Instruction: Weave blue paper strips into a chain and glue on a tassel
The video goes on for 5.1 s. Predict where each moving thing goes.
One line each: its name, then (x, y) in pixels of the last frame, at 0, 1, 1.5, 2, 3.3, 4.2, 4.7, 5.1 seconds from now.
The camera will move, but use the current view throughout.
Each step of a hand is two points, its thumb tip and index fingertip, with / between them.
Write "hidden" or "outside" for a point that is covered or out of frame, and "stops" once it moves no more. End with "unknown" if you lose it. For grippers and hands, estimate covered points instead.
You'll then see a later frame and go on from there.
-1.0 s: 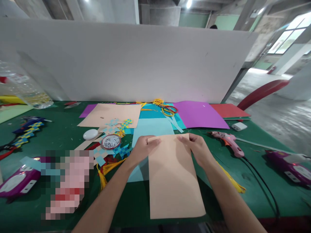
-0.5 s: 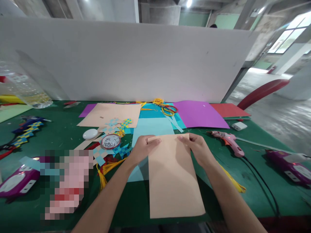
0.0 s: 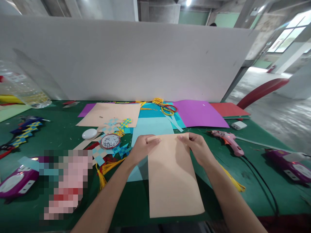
peach paper sheet: (173, 173) (171, 167) (167, 165) (163, 170) (159, 162) (161, 167) (165, 170) (167, 173)
left hand: (161, 139)/(153, 147) (156, 133)/(145, 143) (152, 132)/(144, 141) (152, 132)/(147, 141) (145, 129)/(140, 138) (149, 131)/(143, 141) (153, 133)/(145, 143) (155, 134)/(145, 144)
right hand: (180, 136)/(182, 143) (184, 134)/(186, 143) (180, 136)/(188, 146) unknown

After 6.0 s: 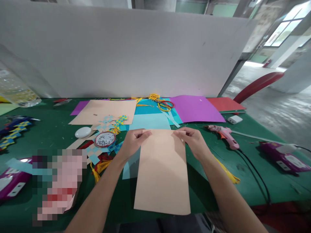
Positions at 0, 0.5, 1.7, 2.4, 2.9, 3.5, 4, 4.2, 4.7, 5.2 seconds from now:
peach paper sheet: (163, 169) (163, 170) (170, 171) (165, 174) (166, 173) (166, 173) (166, 173) (166, 174) (164, 173) (154, 158)
left hand: (151, 133)/(148, 141) (152, 134)/(152, 139) (156, 136)/(141, 143) (155, 136)/(145, 145) (155, 135)/(144, 145) (155, 135)/(144, 145) (154, 135)/(147, 145) (154, 135)/(147, 145) (153, 134)/(148, 144) (142, 127)/(132, 136)
right hand: (176, 132)/(174, 135) (176, 132)/(174, 135) (176, 134)/(176, 132) (161, 133)/(163, 139) (162, 132)/(163, 139) (161, 132)/(162, 139) (162, 132)/(162, 139) (161, 132)/(163, 139) (161, 133)/(163, 139) (173, 125)/(173, 127)

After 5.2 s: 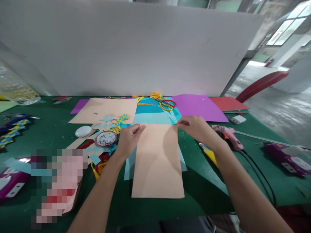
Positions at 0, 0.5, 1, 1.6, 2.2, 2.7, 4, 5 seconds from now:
left hand: (144, 126)/(134, 136) (142, 131)/(141, 138) (143, 131)/(141, 137) (143, 131)/(142, 136) stops
right hand: (177, 124)/(177, 127) (143, 144)/(144, 130) (158, 142)/(161, 130) (160, 153)/(162, 138) (156, 148)/(157, 135) (162, 146)/(164, 134) (167, 149)/(170, 138) (167, 149)/(171, 142)

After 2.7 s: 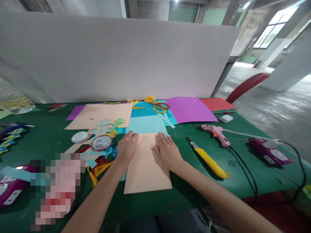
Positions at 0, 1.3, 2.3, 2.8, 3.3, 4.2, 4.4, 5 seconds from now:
right hand: (155, 147)/(157, 135) (160, 149)/(163, 139) (160, 149)/(164, 143) (160, 149)/(163, 144) (160, 149)/(163, 143) stops

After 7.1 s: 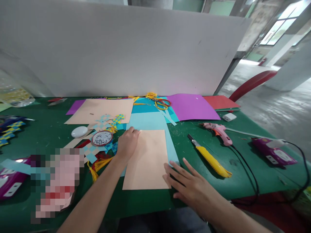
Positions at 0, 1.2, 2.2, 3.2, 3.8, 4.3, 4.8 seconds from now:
peach paper sheet: (148, 158) (150, 154) (148, 167) (150, 167) (159, 161) (164, 136) (166, 132)
left hand: (139, 133)/(136, 136) (133, 126)/(132, 128) (158, 126)/(157, 132) (152, 125)/(150, 130) (152, 122)/(151, 127) (151, 121)/(153, 121) (153, 129)/(151, 133)
right hand: (174, 192)/(164, 177) (166, 127)/(167, 132) (159, 131)/(161, 134) (185, 179)/(184, 179) (164, 144)/(164, 145) (174, 127)/(173, 126) (184, 117)/(171, 124)

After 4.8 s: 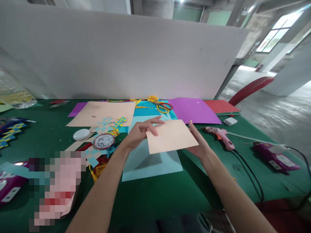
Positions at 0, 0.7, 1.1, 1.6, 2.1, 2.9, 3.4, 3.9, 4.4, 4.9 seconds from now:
peach paper sheet: (170, 136) (166, 148) (169, 152) (170, 152) (170, 153) (170, 153) (167, 152) (162, 149) (161, 145) (159, 137)
left hand: (158, 133)/(156, 137) (157, 125)/(156, 125) (158, 125)/(157, 132) (159, 126)/(157, 133) (160, 127)/(160, 132) (158, 126)/(157, 134) (156, 124)/(151, 132) (152, 122)/(145, 130) (147, 120)/(141, 128) (141, 117)/(135, 127)
right hand: (188, 121)/(174, 127) (178, 131)/(175, 125) (181, 129)/(178, 130) (181, 130)/(178, 130) (183, 128)/(180, 129) (184, 128)/(180, 129) (183, 127)/(178, 130) (177, 132)/(177, 138) (173, 137)/(175, 143) (172, 139)/(174, 145)

